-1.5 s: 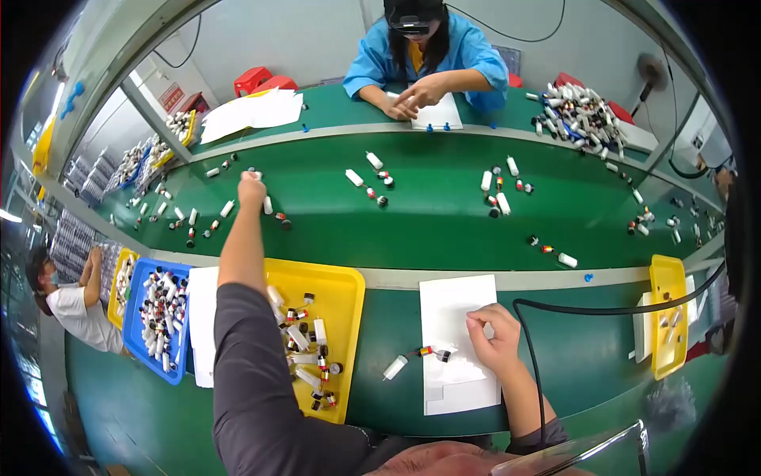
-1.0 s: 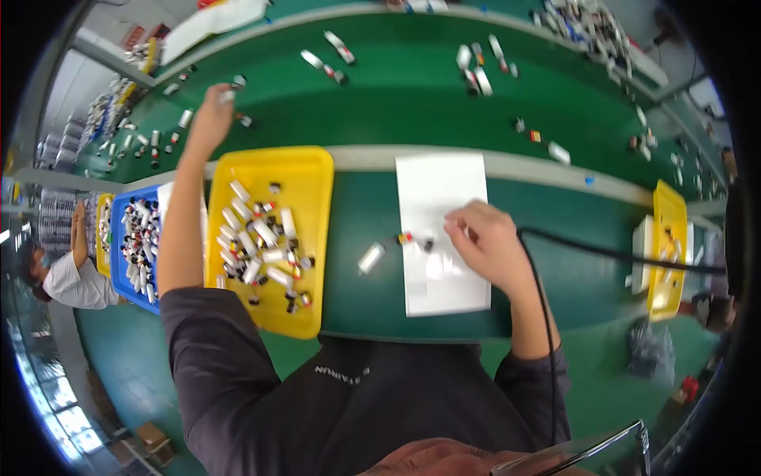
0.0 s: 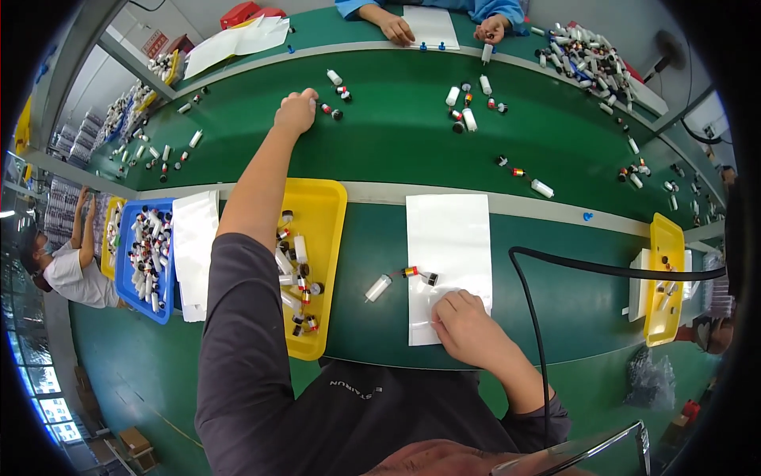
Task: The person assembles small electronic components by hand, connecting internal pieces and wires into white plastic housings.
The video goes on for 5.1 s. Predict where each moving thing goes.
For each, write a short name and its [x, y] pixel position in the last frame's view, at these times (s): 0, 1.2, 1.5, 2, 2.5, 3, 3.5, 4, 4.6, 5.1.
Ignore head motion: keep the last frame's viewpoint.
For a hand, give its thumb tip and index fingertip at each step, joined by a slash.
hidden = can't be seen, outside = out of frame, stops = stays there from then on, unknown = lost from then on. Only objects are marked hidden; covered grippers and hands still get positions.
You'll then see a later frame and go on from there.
white cylinder with wired parts: [321, 106] [460, 244] [464, 324] [458, 244] [472, 228] [465, 238] [465, 248] [481, 258] [483, 261] [308, 158]
white label backing sheet: [449, 269] [479, 272] [481, 287] stops
small white adhesive label: hidden [458, 316] [461, 289] [465, 232] [492, 208] [487, 214] [477, 233] [472, 243] [475, 232] hidden
left hand: [310, 104]/[318, 89] [469, 250]/[468, 226] [457, 333]/[469, 313] [440, 203]/[464, 195] [470, 234]/[479, 217] [460, 233]/[465, 218] [463, 241]/[468, 223] [472, 254]/[482, 232] [475, 237]/[481, 218] [361, 101]/[346, 88]
right hand: [438, 325]/[440, 316] [468, 316]/[472, 306] [465, 318]/[466, 309] [445, 269]/[476, 242] [472, 239]/[496, 214] [471, 239]/[493, 220] [485, 241]/[492, 234] [476, 245]/[480, 242] [483, 251]/[484, 236] [487, 328]/[490, 308]

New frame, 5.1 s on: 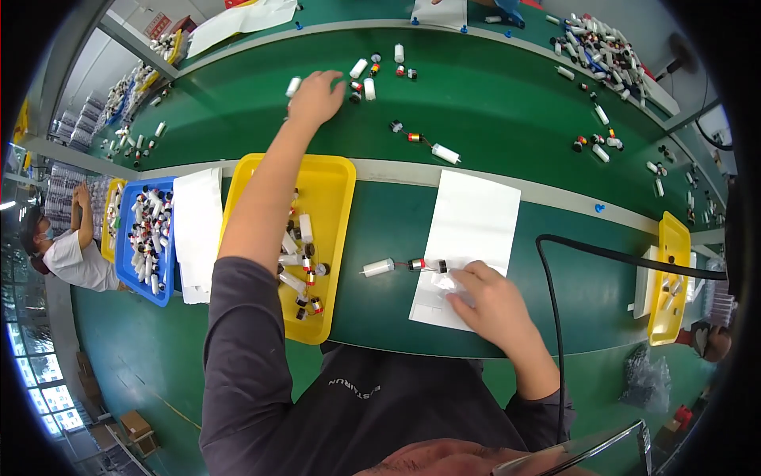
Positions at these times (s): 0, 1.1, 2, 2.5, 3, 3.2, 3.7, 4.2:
white cylinder with wired parts: hidden [462, 216] [458, 219] [447, 282] [475, 212] [468, 206] stops
small white adhesive label: hidden hidden [455, 308] [485, 264] [494, 195] [495, 194] [480, 203] [465, 213]
left hand: [338, 85]/[325, 74] [457, 191]/[470, 207] [457, 207]/[473, 211] [448, 281]/[441, 294] [462, 211]/[478, 194] [460, 210]/[469, 185] [454, 205]/[465, 189] [460, 221]/[469, 195]
right hand: [456, 295]/[458, 275] [457, 308]/[460, 301] [453, 322]/[463, 309] [480, 273]/[484, 268] [466, 225]/[498, 203] [469, 224]/[496, 199] [465, 222]/[485, 208] [472, 222]/[475, 216]

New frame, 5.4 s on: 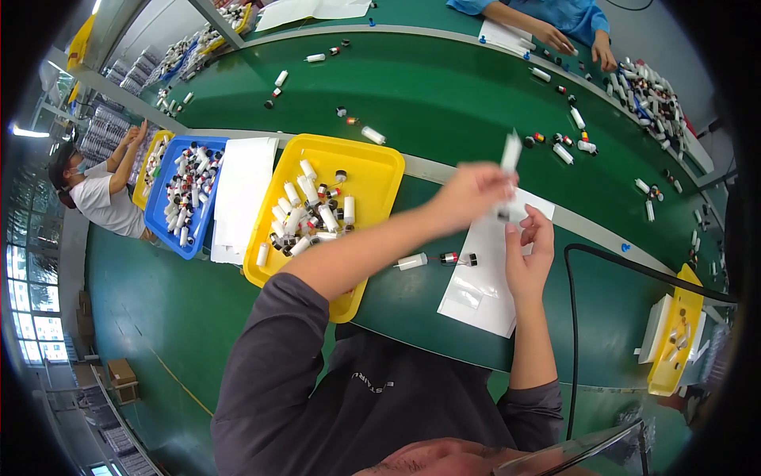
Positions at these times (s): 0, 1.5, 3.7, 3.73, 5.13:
white cylinder with wired parts: [508, 175] [412, 97] stops
white cylinder with wired parts: [359, 125] [517, 216] [535, 210] [534, 210] [546, 213]
small white adhesive label: hidden [559, 234] [545, 211] [545, 211] [523, 221]
left hand: [508, 189]/[516, 183] [515, 198]/[535, 194] [526, 225]/[533, 193] [526, 226]/[532, 193] [521, 224]/[530, 200]
right hand: [519, 222]/[525, 209] [534, 254]/[561, 241] [526, 239]/[545, 220] [526, 239]/[545, 221] [528, 227]/[535, 215]

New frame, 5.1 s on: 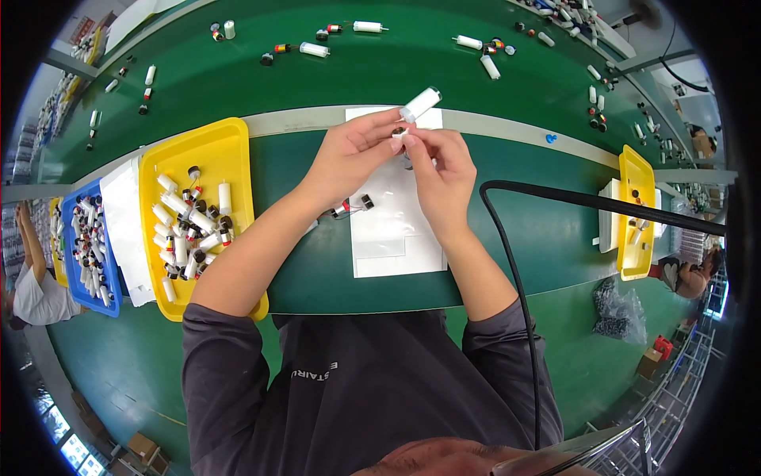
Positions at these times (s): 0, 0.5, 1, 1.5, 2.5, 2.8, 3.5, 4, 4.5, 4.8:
white cylinder with wired parts: [404, 126] [262, 22] [174, 96] [127, 120] stops
white cylinder with wired parts: [294, 50] [294, 50] [294, 50] [284, 50] [411, 157] [410, 162] [458, 149] [446, 136] [457, 136] [449, 141]
white label backing sheet: [397, 195] [397, 195] [397, 195] [397, 195] [421, 199] stops
small white adhesive label: hidden hidden hidden hidden [464, 248] [480, 241] [451, 118] [452, 116] [435, 133] [424, 143]
left hand: [397, 143]/[403, 112] [283, 57]/[285, 43] [168, 82]/[165, 76] [264, 58]/[274, 42] [400, 123]/[414, 133] [403, 125]/[418, 140] [415, 134]/[438, 113] [423, 142]/[431, 123] [420, 139]/[428, 118] [421, 150]/[432, 122]
right hand: [408, 144]/[412, 127] [446, 182]/[449, 162] [443, 252]/[441, 239] [431, 259]/[425, 242] [470, 253]/[476, 243] [475, 242]/[487, 231] [415, 171]/[456, 128] [430, 155]/[457, 126] [434, 157]/[442, 141] [429, 161]/[434, 152]

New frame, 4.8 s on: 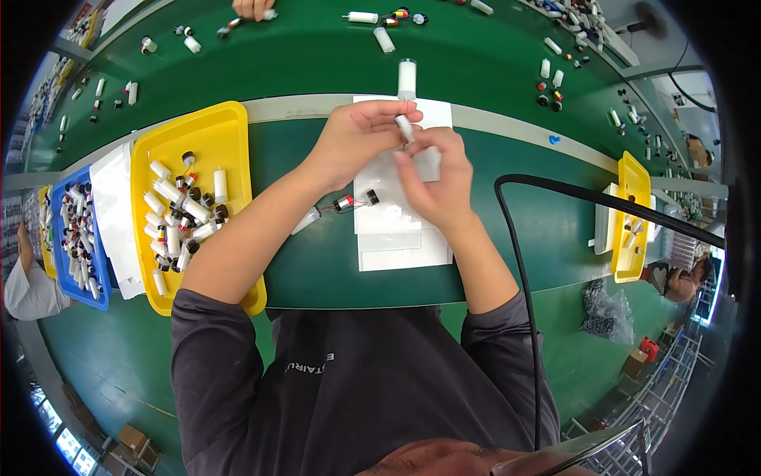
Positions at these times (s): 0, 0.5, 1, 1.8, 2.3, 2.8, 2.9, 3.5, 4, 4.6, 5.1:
white cylinder with wired parts: [407, 109] [417, 117] [422, 111] [212, 43] stops
white cylinder with wired parts: [375, 19] [375, 19] [375, 19] [338, 15] [446, 120] [427, 139] [418, 138] [421, 120] [409, 116] [417, 127] [415, 119]
small white adhesive label: hidden hidden hidden hidden [431, 227] [474, 212] [480, 129] [450, 98] [419, 128] [408, 139] hidden
left hand: [402, 134]/[414, 106] [410, 143]/[425, 114] [406, 133]/[423, 113] [314, 23]/[306, 12] [367, 85]/[408, 88] [363, 99]/[410, 114] [356, 93]/[407, 110] [405, 130]/[416, 108] [399, 131]/[409, 103] [410, 150]/[423, 118] [417, 138]/[432, 116]
right hand: [409, 145]/[414, 135] [421, 130]/[419, 133] [418, 141]/[422, 126] [439, 247]/[436, 232] [436, 250]/[441, 245] [459, 233]/[477, 220] [436, 185]/[471, 156] [412, 139]/[448, 111] [420, 145]/[436, 134] [418, 136]/[418, 132] [428, 142]/[431, 126]

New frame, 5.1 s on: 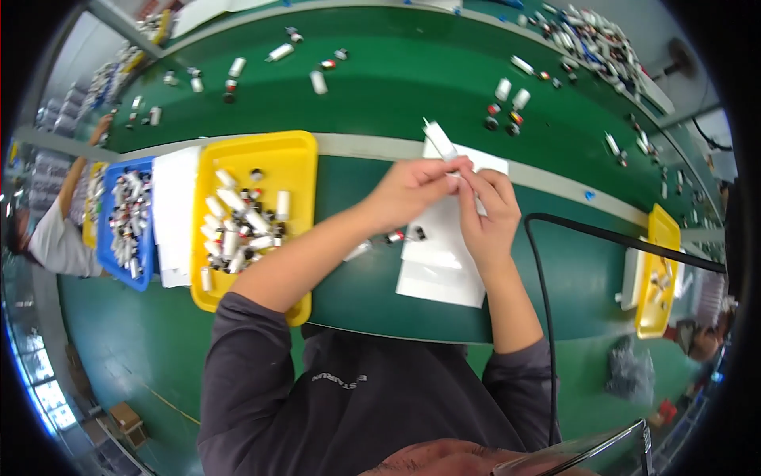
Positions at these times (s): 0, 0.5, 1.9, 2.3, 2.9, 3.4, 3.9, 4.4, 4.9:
white cylinder with wired parts: [449, 157] [400, 79] [379, 76] stops
white cylinder with wired parts: [325, 73] [325, 73] [465, 197] [473, 185] [503, 199] [487, 155] [479, 149] [478, 155] [474, 160]
small white adhesive label: hidden hidden [486, 283] [524, 192] [498, 152] [497, 153] [497, 158] [491, 160] [481, 170]
left hand: [456, 180]/[469, 162] [411, 93]/[405, 82] [468, 172]/[471, 181] [460, 158]/[479, 160] [463, 155]/[499, 182] [468, 161]/[489, 146] [469, 165]/[474, 143] [468, 166]/[475, 147] [469, 175]/[475, 159]
right hand: [465, 183]/[468, 169] [469, 250]/[471, 225] [489, 305]/[488, 297] [486, 236]/[525, 204] [502, 186]/[507, 167] [466, 184]/[500, 165] [478, 178]/[502, 164] [478, 183]/[498, 166] [484, 180]/[494, 174]

